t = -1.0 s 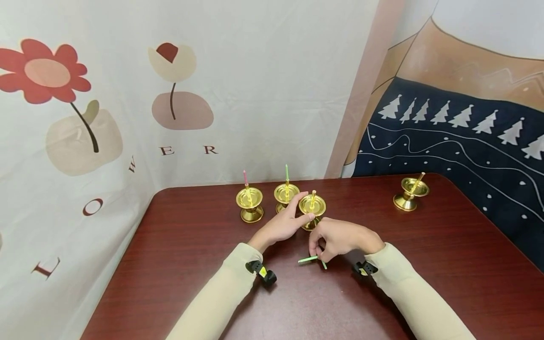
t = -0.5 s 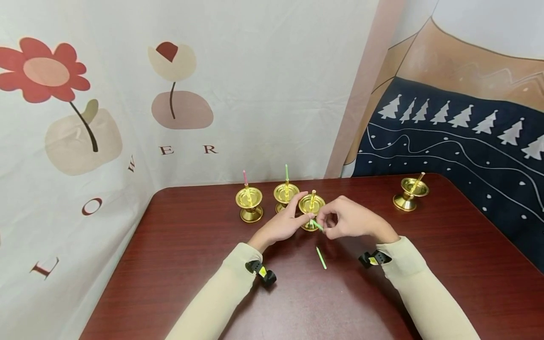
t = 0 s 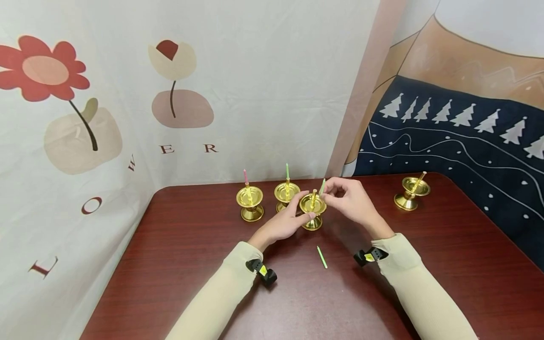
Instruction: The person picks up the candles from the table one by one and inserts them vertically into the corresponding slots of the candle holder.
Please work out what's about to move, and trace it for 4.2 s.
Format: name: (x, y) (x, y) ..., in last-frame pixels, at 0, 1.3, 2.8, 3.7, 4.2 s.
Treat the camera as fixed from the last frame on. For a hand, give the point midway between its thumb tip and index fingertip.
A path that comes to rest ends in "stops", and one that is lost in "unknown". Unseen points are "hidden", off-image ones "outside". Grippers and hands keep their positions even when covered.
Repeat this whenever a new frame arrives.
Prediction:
right hand: (315, 197) (312, 190) (311, 191) (312, 192) (311, 186)

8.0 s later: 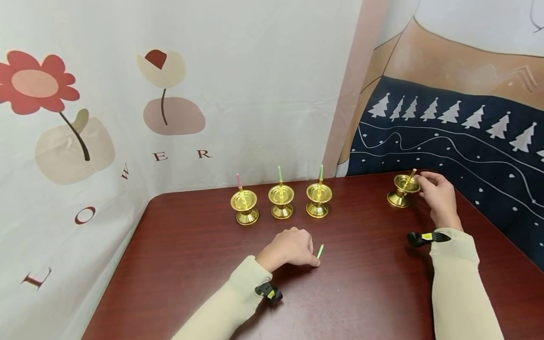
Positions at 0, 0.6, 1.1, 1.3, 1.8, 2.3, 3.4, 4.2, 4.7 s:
thin green candle: (320, 252) (323, 259) (325, 261) (326, 261) (325, 253) (329, 242) (320, 209) (316, 199) (316, 201)
gold candle holder: (404, 189) (402, 190) (396, 191) (391, 193) (378, 196) (368, 200) (349, 214) (319, 230) (314, 234)
left hand: (306, 262) (311, 257) (311, 260) (310, 261) (308, 255) (315, 243) (310, 216) (309, 206) (310, 208)
right hand: (411, 174) (401, 178) (395, 181) (387, 183) (373, 188) (363, 192) (343, 210) (312, 228) (307, 232)

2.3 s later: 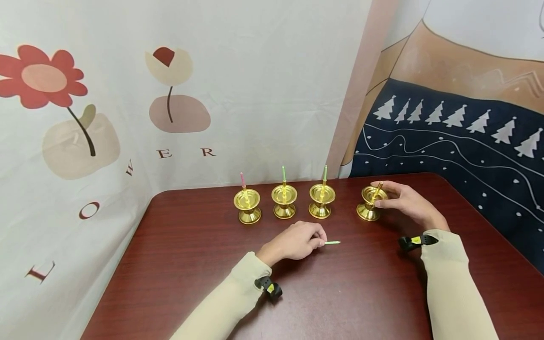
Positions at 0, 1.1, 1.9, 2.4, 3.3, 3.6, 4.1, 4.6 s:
thin green candle: (332, 243) (323, 209) (320, 200) (320, 202) (323, 207) (324, 208) (345, 201) (362, 186)
gold candle holder: (371, 202) (352, 216) (322, 231) (317, 235) (317, 235) (317, 235) (336, 226) (351, 212)
left hand: (317, 244) (314, 217) (312, 207) (313, 209) (317, 213) (316, 214) (314, 216) (291, 191)
right hand: (367, 194) (346, 211) (315, 229) (309, 233) (311, 232) (311, 233) (326, 221) (343, 206)

